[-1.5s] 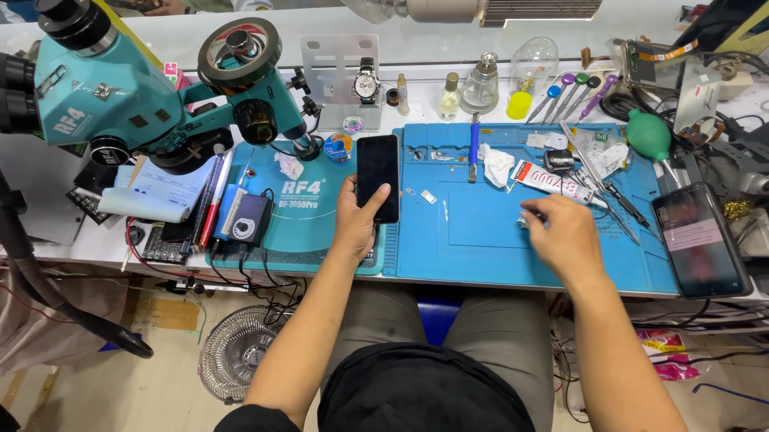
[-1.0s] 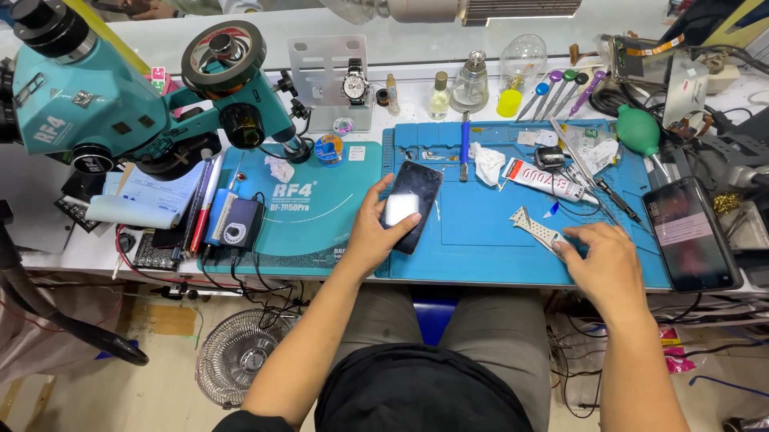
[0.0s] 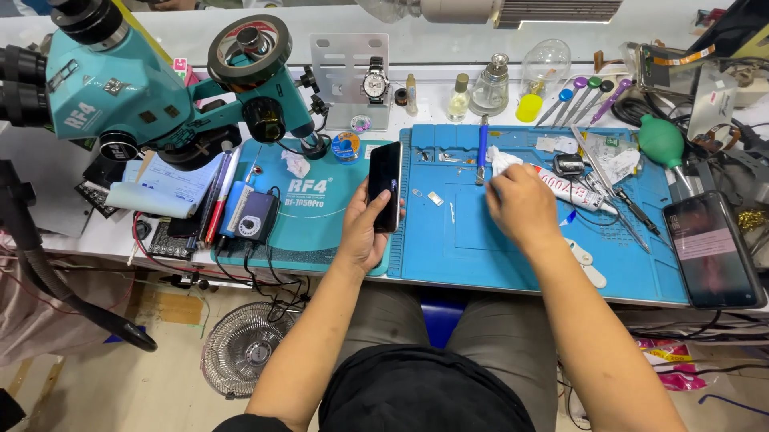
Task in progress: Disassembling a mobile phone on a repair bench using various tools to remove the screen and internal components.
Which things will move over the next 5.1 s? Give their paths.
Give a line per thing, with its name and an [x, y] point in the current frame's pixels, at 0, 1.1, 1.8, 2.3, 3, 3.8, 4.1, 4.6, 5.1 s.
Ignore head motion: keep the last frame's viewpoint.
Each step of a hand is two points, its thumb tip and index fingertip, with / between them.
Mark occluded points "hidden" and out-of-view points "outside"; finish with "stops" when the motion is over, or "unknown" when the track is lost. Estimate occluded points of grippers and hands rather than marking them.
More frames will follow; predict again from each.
black smartphone: [384, 186] [389, 178] [390, 174] [386, 175] [391, 176] [388, 174] [399, 175] [398, 173] [407, 175]
SIM ejector pin: [418, 192] [418, 192] [427, 193] [433, 194] [429, 198] [468, 195] [472, 191] [431, 208] [437, 210]
left hand: [389, 191]/[381, 172] [393, 186]/[383, 166] [403, 183]/[382, 168] [405, 185]/[379, 168] [411, 186]/[382, 167] [404, 183]/[380, 163] [411, 191]/[394, 158] [410, 187]/[385, 154] [419, 192]/[391, 153]
right hand: [493, 187]/[495, 187] [551, 213]/[548, 207] [420, 193]/[421, 189] [436, 188]/[437, 181] [432, 193]/[434, 191] [475, 195]/[470, 191] [478, 198]/[473, 188] [437, 206]/[430, 203] [435, 212]/[436, 213]

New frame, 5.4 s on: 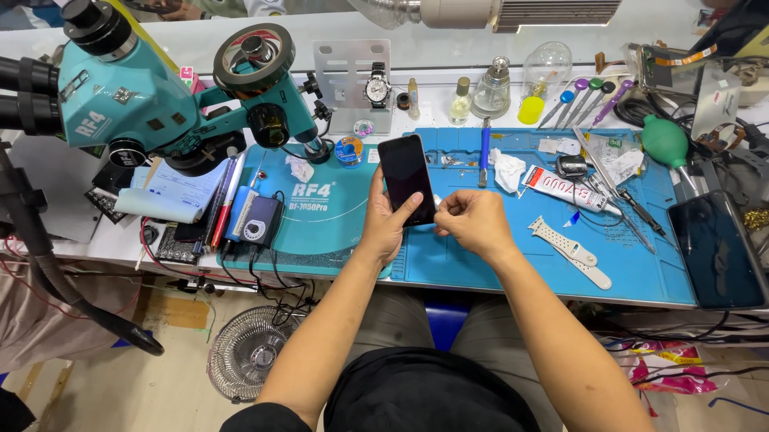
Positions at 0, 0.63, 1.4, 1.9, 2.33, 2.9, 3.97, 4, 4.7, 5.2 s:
black smartphone: [406, 180] [407, 180] [411, 182] [410, 182] [405, 179] [405, 180] [383, 177] [382, 178] [382, 178] [391, 185]
SIM ejector pin: [436, 211] [436, 211] [438, 212] [438, 212] [435, 203] [435, 201] [436, 195] [434, 197] [429, 206] [478, 204]
left hand: [418, 194]/[388, 157] [418, 194]/[388, 156] [422, 195]/[397, 158] [421, 195]/[396, 159] [418, 192]/[388, 156] [417, 193]/[383, 157] [399, 183]/[368, 158] [398, 183]/[368, 159] [394, 183]/[373, 163] [393, 185]/[391, 168]
right hand: [436, 216]/[438, 217] [435, 215]/[441, 202] [436, 218]/[446, 205] [437, 216]/[447, 204] [436, 206]/[437, 204] [437, 204]/[435, 212] [442, 192]/[443, 194] [440, 195]/[441, 197] [432, 203]/[435, 203] [488, 194]/[495, 201]

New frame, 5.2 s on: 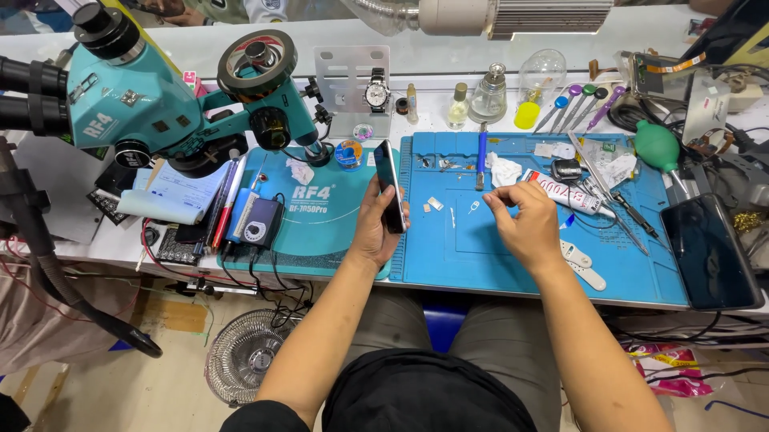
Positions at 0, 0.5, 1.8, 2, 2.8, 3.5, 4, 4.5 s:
black smartphone: [389, 186] [486, 199] [555, 235] stops
strapless smartwatch body: [566, 168] [566, 168] [552, 190] [562, 192] [576, 198] [591, 197] [579, 197] [568, 204]
black USB charging cable: hidden hidden [581, 210] [584, 216] [593, 236] [595, 237] [590, 240] [587, 241]
left hand: [391, 186]/[390, 169] [463, 220]/[450, 156] [537, 181]/[551, 161] [558, 198]/[557, 167] [569, 191]/[567, 182] [572, 186]/[574, 181] [571, 192]/[572, 185] [567, 197]/[568, 190]
right hand: [485, 195]/[492, 202] [508, 203]/[509, 196] [545, 206]/[567, 172] [557, 207]/[563, 177] [586, 211]/[580, 180] [609, 208]/[589, 180] [592, 211]/[579, 182] [573, 221]/[565, 192]

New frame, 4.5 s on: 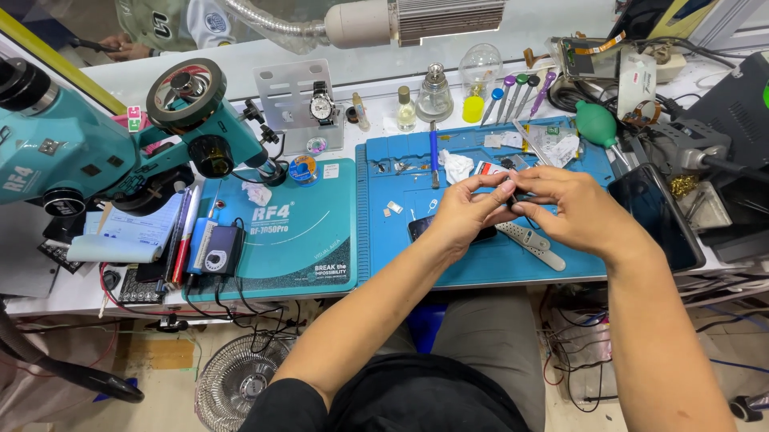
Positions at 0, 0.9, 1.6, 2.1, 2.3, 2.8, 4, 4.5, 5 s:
strapless smartwatch body: [514, 192] [469, 195] [526, 172] [667, 190] [711, 186] [736, 191] stops
black USB charging cable: [533, 226] [521, 214] [635, 220] outside outside outside outside stops
left hand: [510, 185]/[513, 178] [471, 183]/[478, 178] [533, 162]/[540, 153] [681, 176]/[688, 166] [727, 171]/[733, 163] [754, 175]/[756, 169] [759, 180]/[760, 175] [752, 180]/[753, 173] [749, 179]/[751, 175]
right hand: [521, 207]/[510, 181] [517, 165]/[521, 152] [730, 147]/[730, 130] outside outside outside outside outside outside

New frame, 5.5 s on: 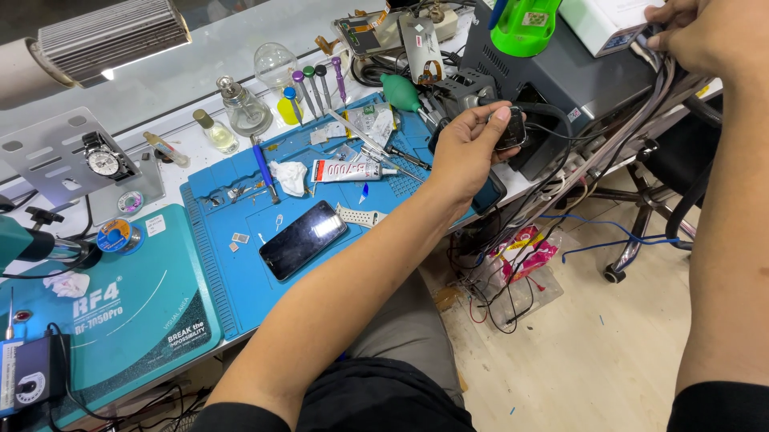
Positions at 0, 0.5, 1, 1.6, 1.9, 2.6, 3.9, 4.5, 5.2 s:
left hand: [505, 113]/[511, 106] [504, 113]/[510, 108] [503, 110]/[509, 106] [507, 109]/[517, 107] [506, 104]/[520, 99] [494, 97]/[517, 99] [490, 99]/[515, 100] stops

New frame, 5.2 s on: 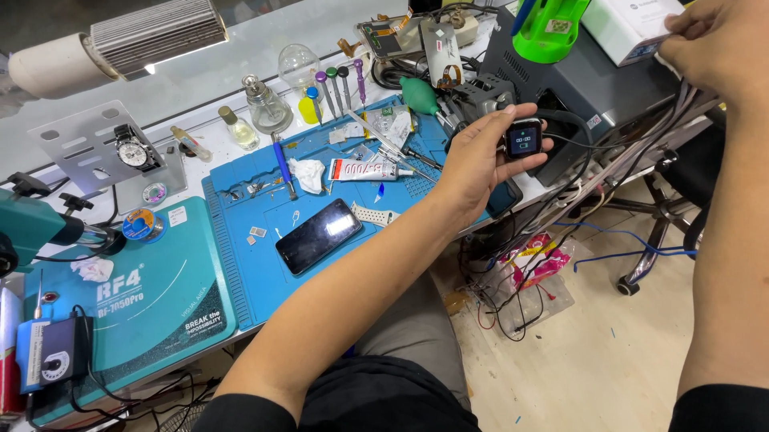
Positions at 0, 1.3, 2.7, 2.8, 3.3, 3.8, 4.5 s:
strapless smartwatch body: [523, 138] [526, 141] [592, 91] [614, 77] [654, 54] [632, 74] [612, 100]
black USB charging cable: [595, 146] [596, 149] [637, 97] [655, 84] [690, 61] [668, 72] [638, 108]
left hand: [512, 111]/[536, 110] [513, 115]/[533, 112] [504, 120]/[512, 101] [498, 132]/[506, 111] [454, 181]/[468, 161] [417, 231]/[440, 213] [328, 265]/[353, 241]
right hand: [668, 43]/[669, 30] [665, 47]/[673, 26] [588, 118]/[613, 38] [609, 102]/[641, 25] [648, 80]/outside [627, 97]/[663, 27] unknown

